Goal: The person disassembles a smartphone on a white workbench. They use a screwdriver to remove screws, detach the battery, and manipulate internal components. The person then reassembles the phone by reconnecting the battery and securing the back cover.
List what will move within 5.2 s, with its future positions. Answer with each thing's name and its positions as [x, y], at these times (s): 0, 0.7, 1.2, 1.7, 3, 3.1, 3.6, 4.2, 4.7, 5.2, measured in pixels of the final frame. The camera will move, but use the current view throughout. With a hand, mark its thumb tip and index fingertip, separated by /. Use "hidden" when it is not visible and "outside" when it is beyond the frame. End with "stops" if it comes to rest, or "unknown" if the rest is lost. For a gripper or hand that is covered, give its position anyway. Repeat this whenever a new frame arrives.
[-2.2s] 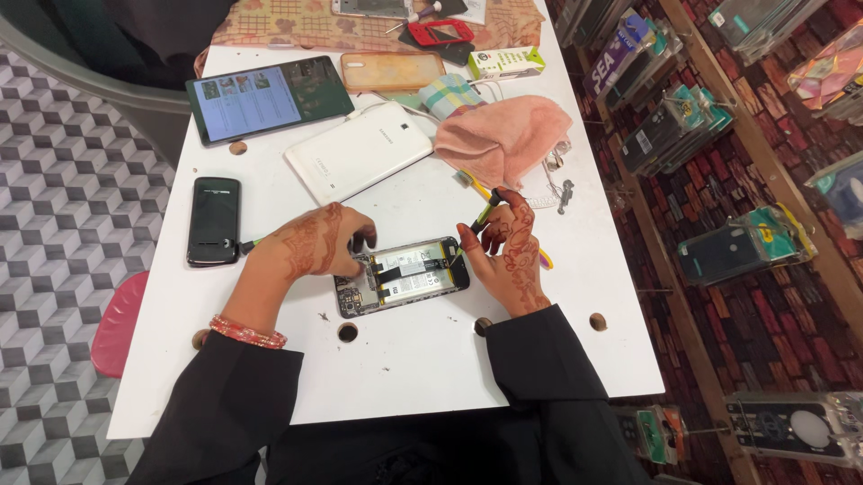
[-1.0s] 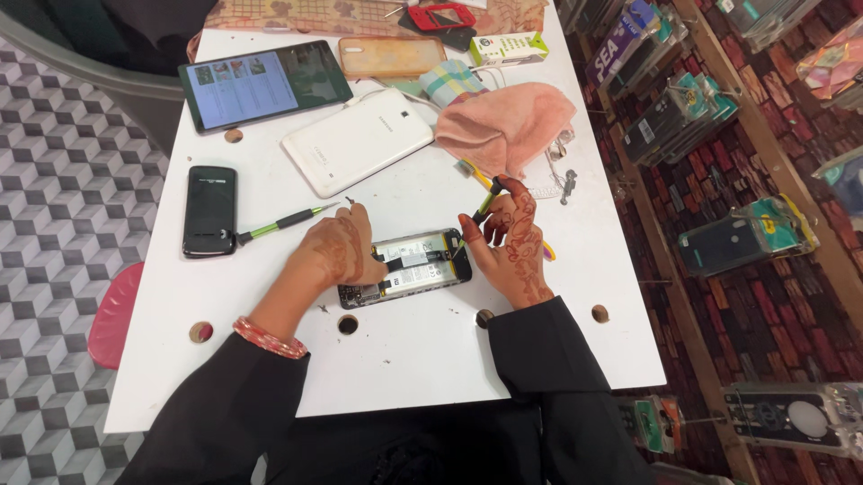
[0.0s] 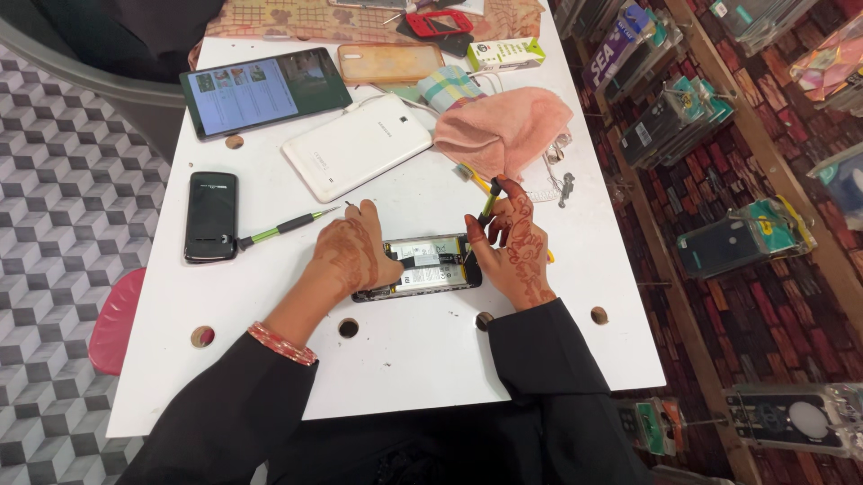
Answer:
green and black screwdriver: [484, 214] [502, 208] [440, 248] [390, 281] [436, 229] [458, 218] [470, 225] [480, 238] [496, 210] [535, 202]
white phone battery with yellow edge: [425, 265] [425, 265] [425, 265] [425, 265] [425, 265] [425, 265] [423, 264] [423, 260] [399, 200] [422, 190]
small phone circuit board: [363, 279] [363, 279] [363, 279] [374, 251] [382, 204] stops
left hand: [393, 270]/[360, 214] [392, 262]/[358, 212] [386, 253]/[364, 235] [368, 247]/[359, 246] [393, 233]/[394, 225] [396, 251]/[393, 229] [393, 289]/[403, 231] [372, 235]/[387, 223] [358, 182]/[356, 166] [437, 255]/[424, 186]
right hand: [469, 222]/[504, 182] [498, 218]/[518, 180] [432, 257]/[437, 245] [397, 287]/[385, 275] [429, 235]/[438, 225] [447, 215]/[460, 210] [469, 206]/[475, 209] [474, 218]/[457, 229] [484, 206]/[492, 189] [526, 192]/[524, 188]

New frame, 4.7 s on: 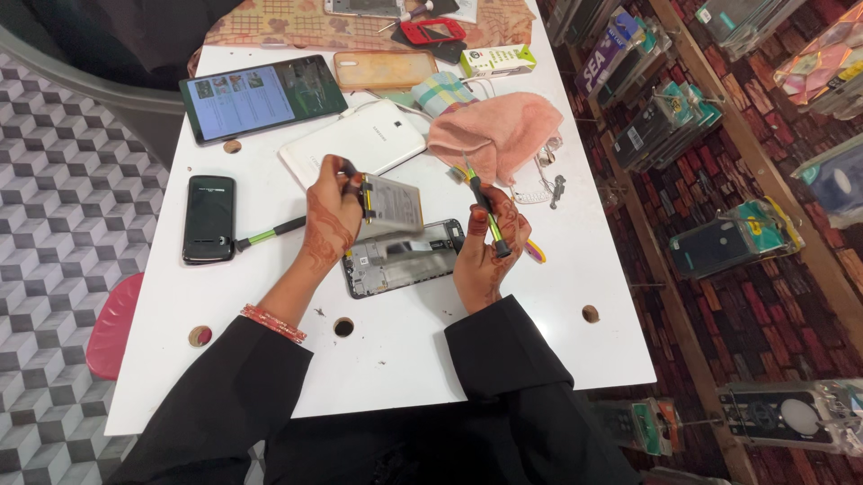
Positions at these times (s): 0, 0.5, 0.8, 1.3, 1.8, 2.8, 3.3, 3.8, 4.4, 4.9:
green and black screwdriver: [487, 212] [525, 204] [503, 199] [469, 200] [466, 202] [455, 206] stops
white phone battery with yellow edge: [392, 203] [415, 194] stops
left hand: [353, 186]/[350, 170] [430, 256]/[417, 189] [420, 289]/[427, 217] [415, 301]/[431, 253] stops
right hand: [475, 208]/[483, 191] [516, 194]/[514, 191] [508, 188]/[498, 190] [481, 202]/[488, 171] [476, 205]/[486, 169] [453, 207]/[462, 183] [454, 208]/[464, 175] [454, 214]/[460, 175] [468, 220]/[483, 178] [466, 219]/[471, 176]

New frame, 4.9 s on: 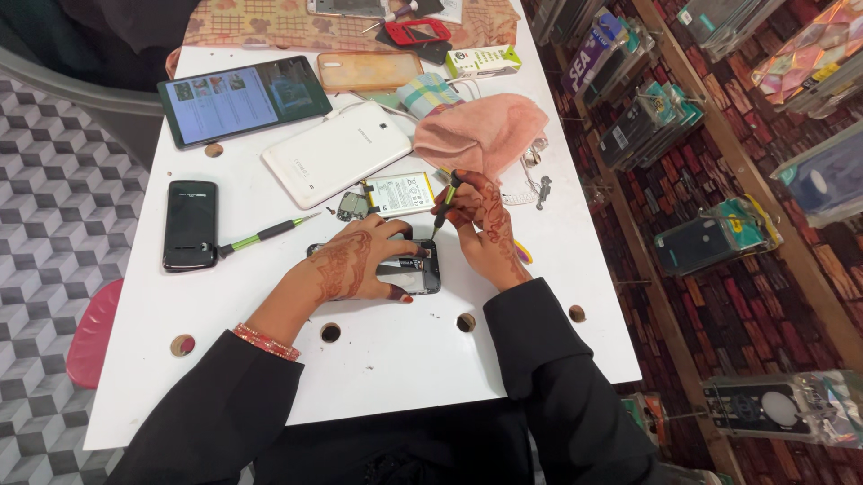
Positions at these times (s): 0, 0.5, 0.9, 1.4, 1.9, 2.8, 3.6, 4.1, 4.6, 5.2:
left hand: [404, 305]/[418, 255] [406, 306]/[421, 257] [414, 295]/[405, 246] [387, 253]/[367, 239] [375, 264]/[357, 254] [367, 272]/[352, 267] [340, 264]/[337, 267] [348, 269]/[324, 246] [348, 273]/[319, 243] [351, 274]/[324, 234]
right hand: [455, 219]/[459, 176] [458, 216]/[470, 167] [455, 211]/[465, 170] [452, 211]/[467, 170] [451, 211]/[468, 168] [447, 217]/[453, 180] [445, 219]/[444, 187] [450, 219]/[446, 186] [449, 219]/[448, 184] [453, 221]/[471, 171]

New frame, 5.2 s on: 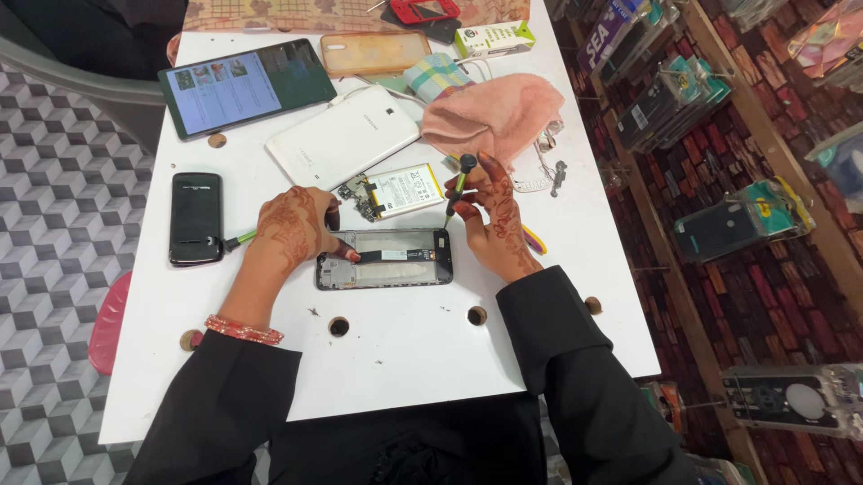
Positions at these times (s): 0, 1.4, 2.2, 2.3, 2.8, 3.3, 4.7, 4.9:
green and black screwdriver: [457, 190] [458, 195] [458, 194] [459, 194] [469, 189] [469, 183] [502, 171] [500, 174]
left hand: [358, 264]/[331, 223] [421, 300]/[426, 247] stops
right hand: [463, 209]/[481, 157] [470, 208]/[472, 168] [468, 208]/[471, 170] [468, 208]/[473, 169] [478, 199]/[486, 161] [477, 192]/[485, 158] [491, 170]/[481, 171] [484, 172]/[481, 172]

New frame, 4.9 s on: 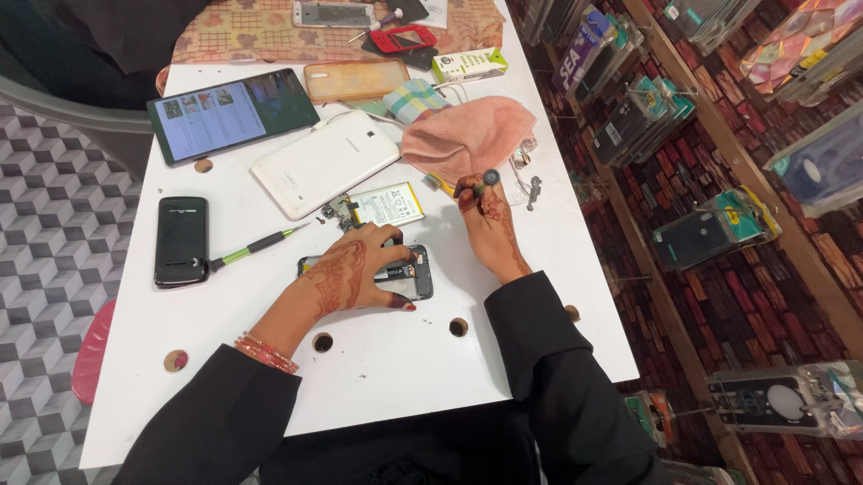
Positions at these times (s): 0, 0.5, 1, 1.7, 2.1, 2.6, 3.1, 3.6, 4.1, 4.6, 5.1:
green and black screwdriver: [479, 190] [459, 199] [474, 180] [446, 208] [432, 218] [431, 227] [426, 232] [431, 226] stops
left hand: [410, 314]/[408, 262] [408, 315]/[407, 265] [405, 312]/[405, 264] [403, 309]/[405, 261] [401, 305]/[405, 261] [403, 306]/[406, 262] [400, 305]/[402, 264] [401, 306]/[400, 267] [402, 304]/[398, 270] stops
right hand: [463, 189]/[460, 189] [440, 211]/[443, 192] [451, 196]/[514, 145] [430, 227]/[461, 167] [421, 246]/[436, 186] [420, 242]/[422, 194] [432, 243]/[427, 207] [450, 244]/[431, 203] [446, 242]/[429, 204] [419, 257]/[414, 212] [431, 243]/[425, 204]

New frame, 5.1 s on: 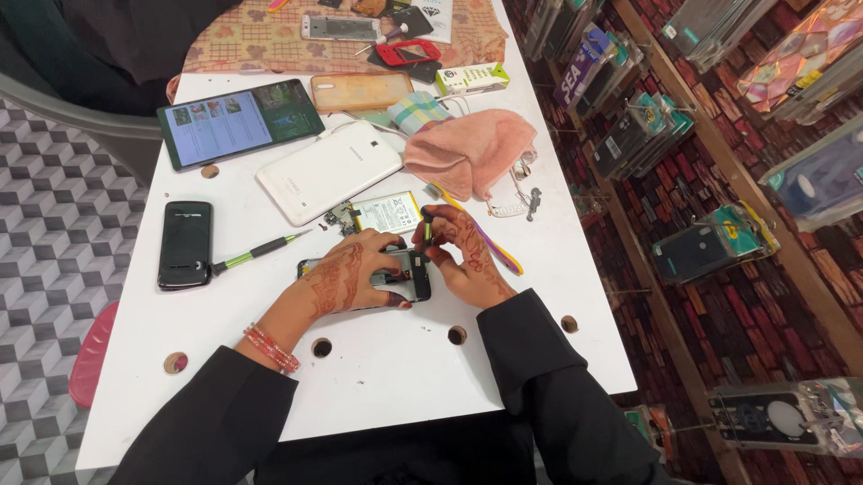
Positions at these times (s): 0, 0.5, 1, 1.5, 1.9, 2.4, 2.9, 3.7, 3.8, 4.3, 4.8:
green and black screwdriver: [426, 234] [427, 239] [430, 241] [420, 251] [423, 239] [437, 222] [437, 259] [428, 256] [427, 255] [434, 239] [425, 240]
black phone speaker module: [419, 275] [419, 275] [419, 275] [419, 275] [419, 275] [419, 275] [415, 281] [410, 274] [409, 270] [406, 236] [410, 247]
left hand: [401, 311]/[393, 281] [406, 308]/[394, 274] [427, 305]/[425, 267] [436, 311]/[429, 270] [436, 306]/[420, 251] [435, 310]/[416, 266] [422, 311]/[407, 259] [421, 301]/[404, 247] [421, 299]/[406, 246] [411, 268]/[391, 226] [402, 239]/[391, 227]
right hand: [432, 253]/[427, 214] [430, 256]/[429, 218] [423, 257]/[421, 229] [412, 267]/[415, 236] [431, 253]/[424, 219] [443, 232]/[451, 184] [431, 283]/[421, 237] [435, 272]/[423, 251] [434, 268]/[424, 249] [430, 259]/[435, 238] [428, 256]/[432, 241]

